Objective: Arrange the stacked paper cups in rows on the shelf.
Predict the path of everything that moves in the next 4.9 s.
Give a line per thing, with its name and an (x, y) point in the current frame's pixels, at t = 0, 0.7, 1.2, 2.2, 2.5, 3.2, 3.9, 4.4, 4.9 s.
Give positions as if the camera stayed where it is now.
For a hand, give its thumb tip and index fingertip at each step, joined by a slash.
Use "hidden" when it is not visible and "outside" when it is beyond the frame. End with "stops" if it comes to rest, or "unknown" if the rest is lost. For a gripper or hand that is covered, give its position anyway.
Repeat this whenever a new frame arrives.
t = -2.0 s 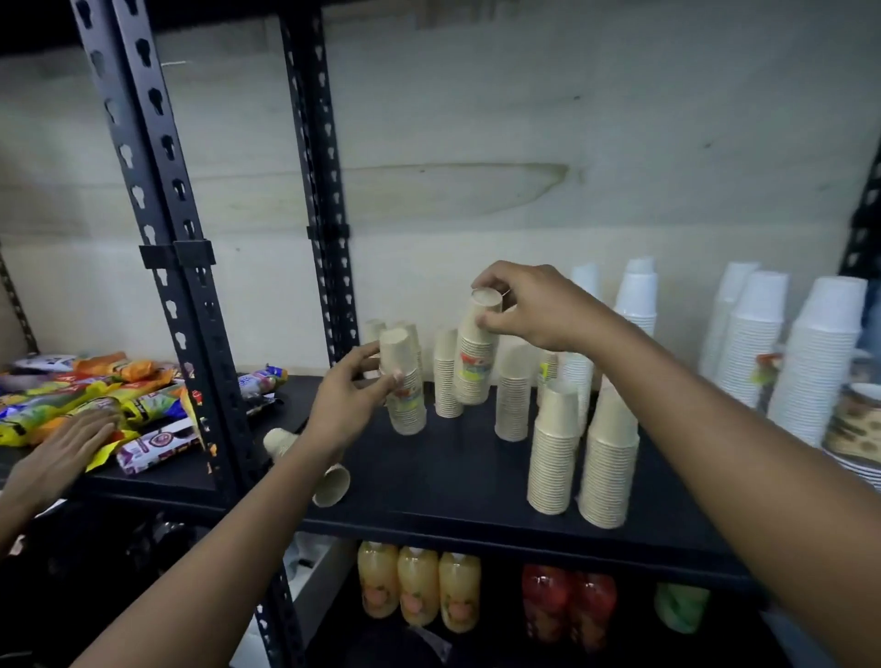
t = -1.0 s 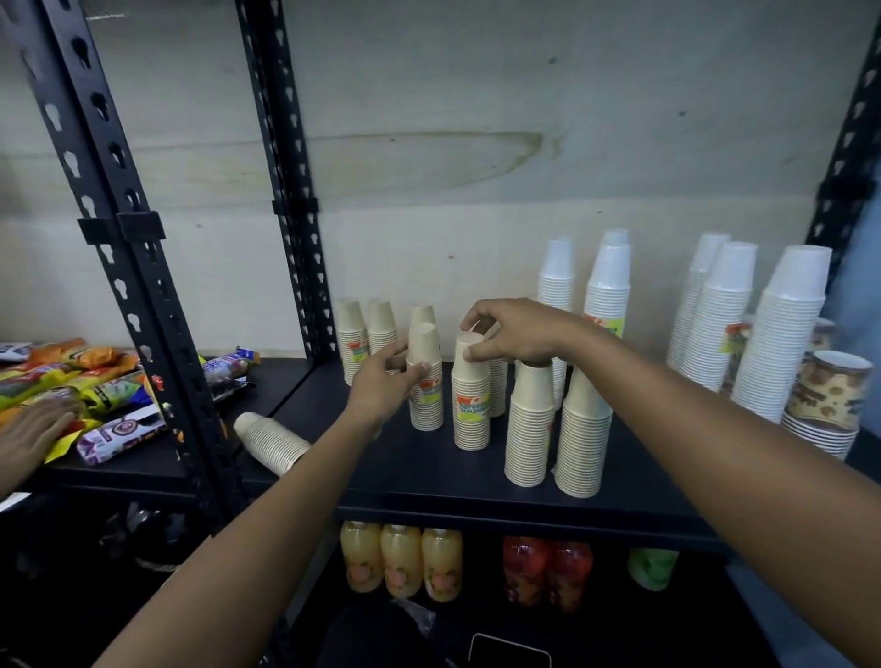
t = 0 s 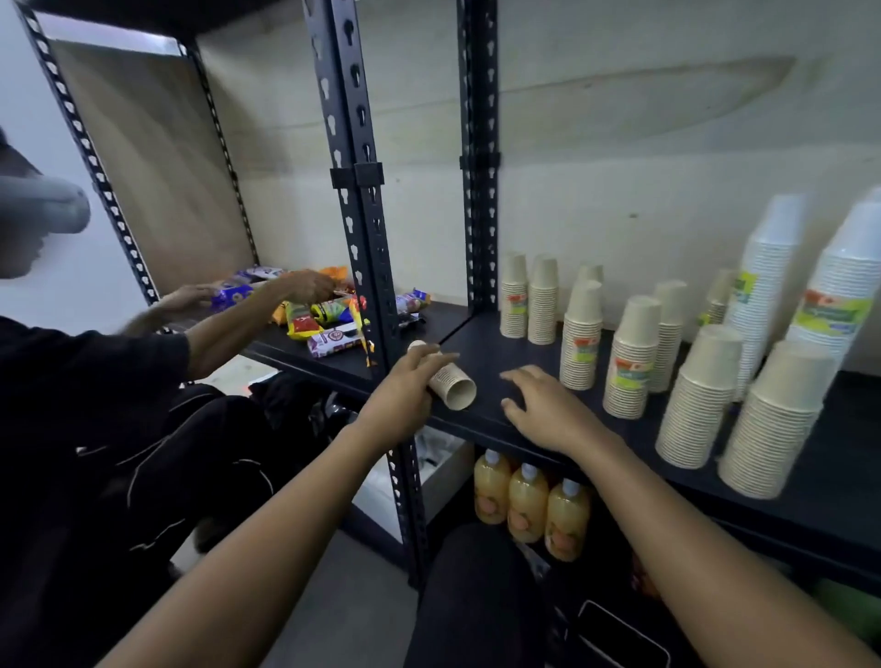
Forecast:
short beige paper cup stack: (542, 300) (542, 300) (542, 300) (542, 300) (542, 300) (542, 300) (542, 300) (547, 294) (560, 294)
short beige paper cup stack: (443, 376) (450, 377) (456, 378) (582, 353) stops
left hand: (417, 393)/(452, 356) (444, 355)/(440, 324) (474, 357)/(442, 339) (597, 383)/(570, 316) (597, 382)/(570, 319) (484, 321)/(471, 307) (513, 318)/(493, 293) (515, 328)/(511, 301) (515, 327)/(510, 300)
right hand: (503, 399)/(502, 373) (511, 405)/(511, 394) (513, 406)/(514, 393) (578, 445)/(571, 426) (575, 444)/(570, 425) (520, 405)/(515, 392) (531, 321)/(569, 312) (543, 322)/(565, 314) (537, 320)/(579, 308)

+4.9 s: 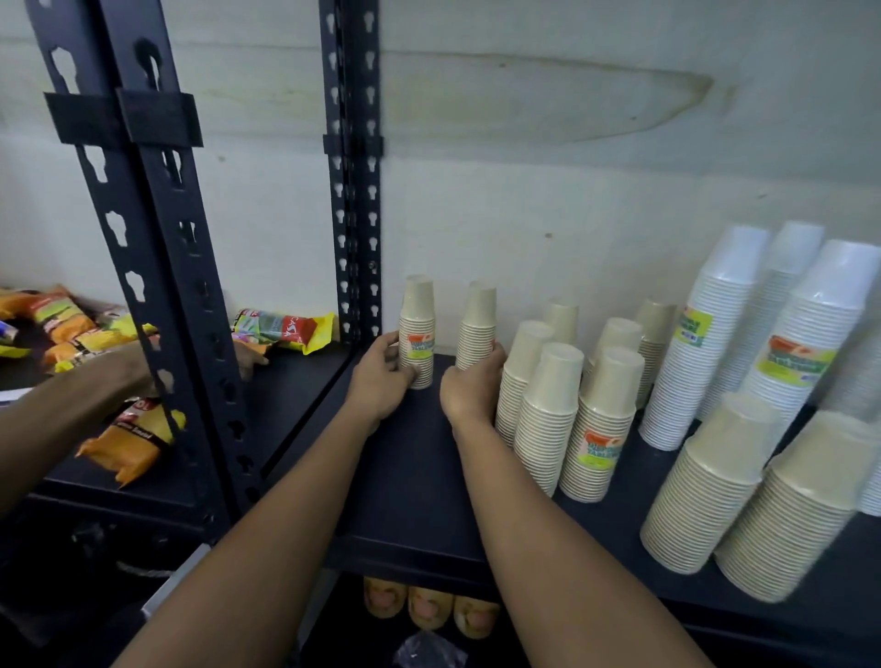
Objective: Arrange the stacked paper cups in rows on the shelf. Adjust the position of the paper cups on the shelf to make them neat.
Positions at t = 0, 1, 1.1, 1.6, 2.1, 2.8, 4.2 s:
short beige paper cup stack: (417, 332) (431, 332) (433, 333) (433, 332) (439, 306) stops
short beige paper cup stack: (476, 332) (475, 331) (473, 333) (470, 335) (483, 314) stops
left hand: (416, 373)/(404, 336) (428, 377)/(416, 341) (426, 377)/(417, 341) (428, 372)/(417, 340) (435, 369)/(386, 325) (482, 374)/(476, 357) (749, 535)/(681, 468)
right hand: (447, 365)/(490, 344) (450, 367)/(485, 355) (452, 368)/(484, 353) (453, 376)/(480, 356) (429, 366)/(506, 339) (527, 237)/(555, 206) (769, 563)/(805, 505)

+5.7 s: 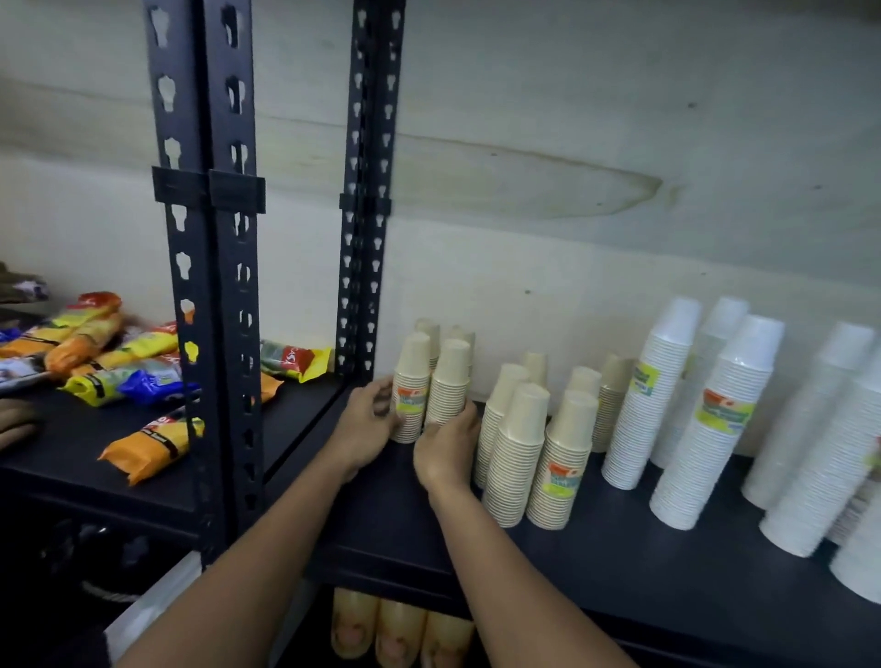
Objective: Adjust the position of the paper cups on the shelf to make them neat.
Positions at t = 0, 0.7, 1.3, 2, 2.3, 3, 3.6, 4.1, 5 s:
short beige paper cup stack: (563, 460) (563, 460) (563, 460) (563, 460) (563, 460) (563, 460) (567, 462) (564, 459) (430, 425)
short beige paper cup stack: (515, 455) (515, 455) (515, 455) (515, 455) (515, 455) (517, 455) (518, 456) (519, 457) (383, 416)
short beige paper cup stack: (410, 387) (412, 383) (418, 384) (425, 384) (436, 371) stops
short beige paper cup stack: (447, 390) (448, 388) (453, 388) (456, 388) (467, 377) stops
left hand: (401, 416)/(401, 381) (408, 420)/(398, 385) (411, 423)/(401, 386) (413, 423)/(405, 384) (411, 418)/(385, 376) (475, 424)/(466, 402) (534, 497)/(482, 446) (546, 493)/(498, 458) (399, 446)/(364, 413)
right hand: (428, 422)/(466, 398) (417, 426)/(469, 400) (430, 426)/(467, 406) (424, 429)/(472, 402) (414, 411)/(483, 399) (521, 386)/(537, 347) (571, 497)/(599, 452) (555, 491)/(579, 455) (429, 458)/(457, 417)

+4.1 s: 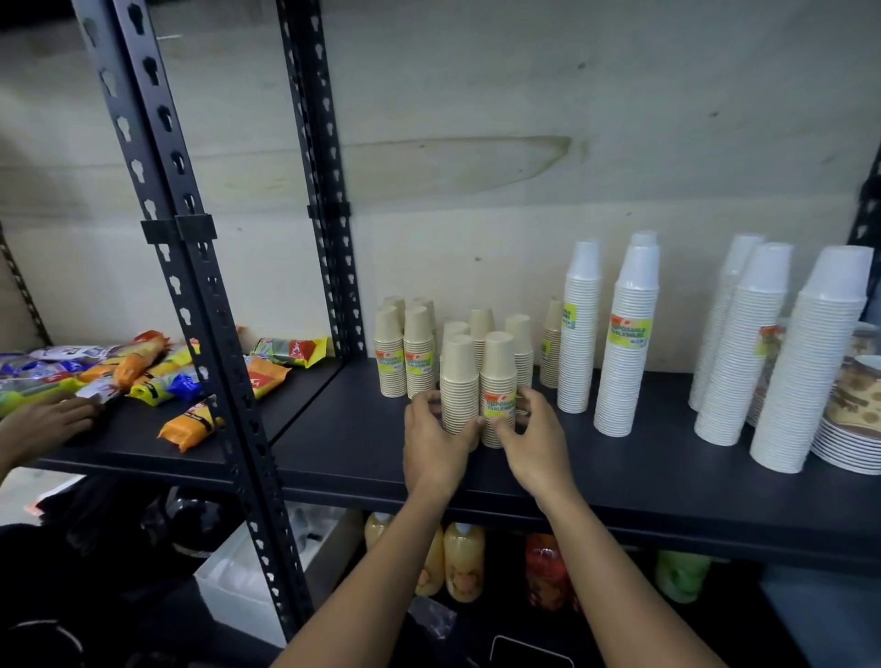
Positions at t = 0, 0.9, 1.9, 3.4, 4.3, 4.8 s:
short beige paper cup stack: (454, 339) (454, 339) (454, 339) (454, 339) (463, 372) (464, 369)
short beige paper cup stack: (498, 390) (391, 379) (409, 367) (407, 365) (405, 347) (405, 347)
short beige paper cup stack: (460, 393) (358, 379) (361, 365) (374, 366) (371, 344) (371, 344)
left hand: (482, 417)/(443, 395) (372, 400)/(344, 379) (382, 395)/(348, 370) (388, 396)/(356, 362) (479, 403)/(436, 372) (480, 399)/(447, 370)
right hand: (492, 416)/(515, 386) (391, 404)/(412, 370) (402, 401)/(430, 371) (403, 393)/(424, 388) (536, 400)/(550, 384) (510, 394)/(520, 366)

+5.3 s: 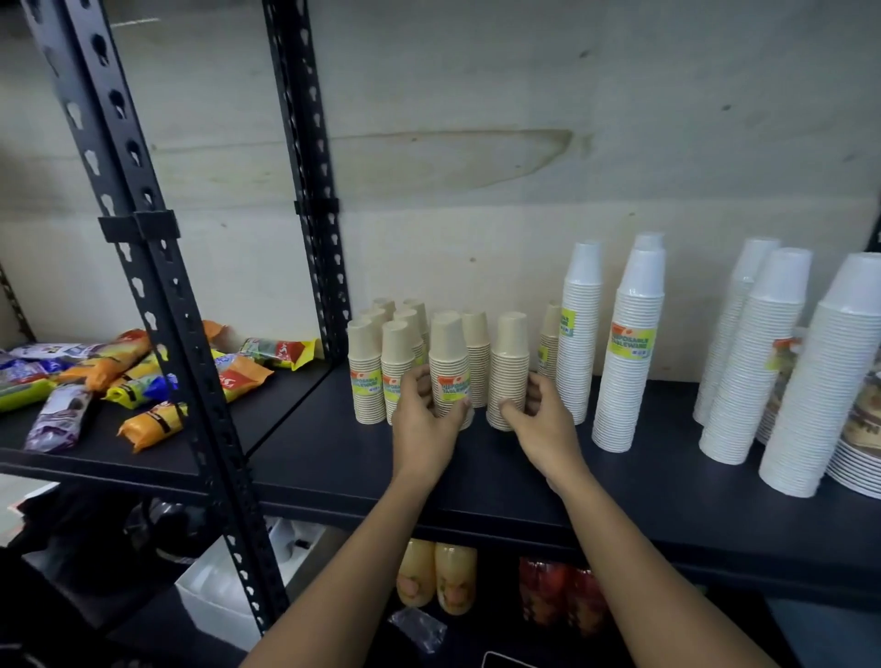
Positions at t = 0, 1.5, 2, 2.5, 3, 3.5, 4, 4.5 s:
short beige paper cup stack: (450, 370) (342, 390) (344, 390) (341, 392) (337, 376) stops
short beige paper cup stack: (508, 372) (369, 398) (368, 395) (365, 397) (361, 377) stops
short beige paper cup stack: (476, 358) (476, 358) (476, 358) (476, 358) (476, 358) (476, 358) (476, 358) (475, 339)
short beige paper cup stack: (548, 342) (548, 342) (548, 342) (548, 342) (548, 342) (548, 342) (546, 355) (504, 332)
left hand: (467, 401)/(433, 368) (358, 419)/(345, 385) (360, 429)/(350, 389) (360, 432)/(353, 387) (329, 402)/(309, 375) (470, 313)/(457, 273) (486, 343)/(470, 305) (484, 325)/(448, 276)
right hand: (501, 404)/(519, 375) (358, 427)/(411, 405) (377, 429)/(409, 404) (379, 429)/(409, 405) (385, 411)/(424, 392) (514, 296)/(506, 278) (542, 326)/(547, 311) (508, 301)/(494, 295)

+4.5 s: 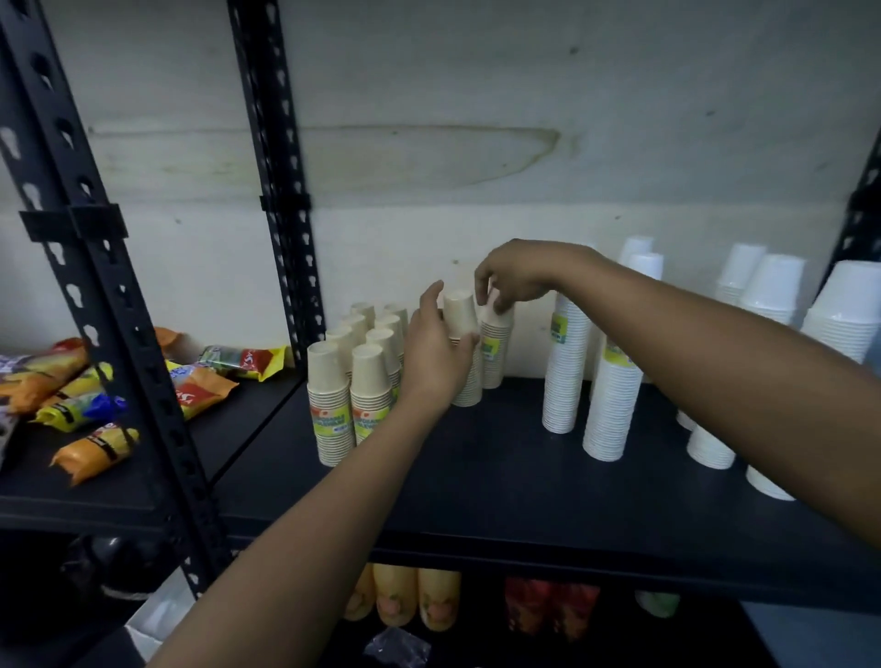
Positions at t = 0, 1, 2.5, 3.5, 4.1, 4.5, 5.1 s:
short beige paper cup stack: (464, 348) (304, 441) (318, 431) stops
short beige paper cup stack: (494, 340) (365, 442) (361, 436) stops
left hand: (474, 334)/(435, 281) (311, 423)/(280, 390) (326, 484)/(299, 436) (320, 482)/(282, 419) (502, 356)/(488, 321) (567, 380)/(550, 357) (557, 408)/(545, 367)
right hand: (497, 307)/(482, 301) (372, 400)/(367, 361) (354, 483)/(382, 451) (350, 489)/(391, 434) (626, 407)/(644, 388) (616, 409)/(649, 367) (607, 423)/(628, 387)

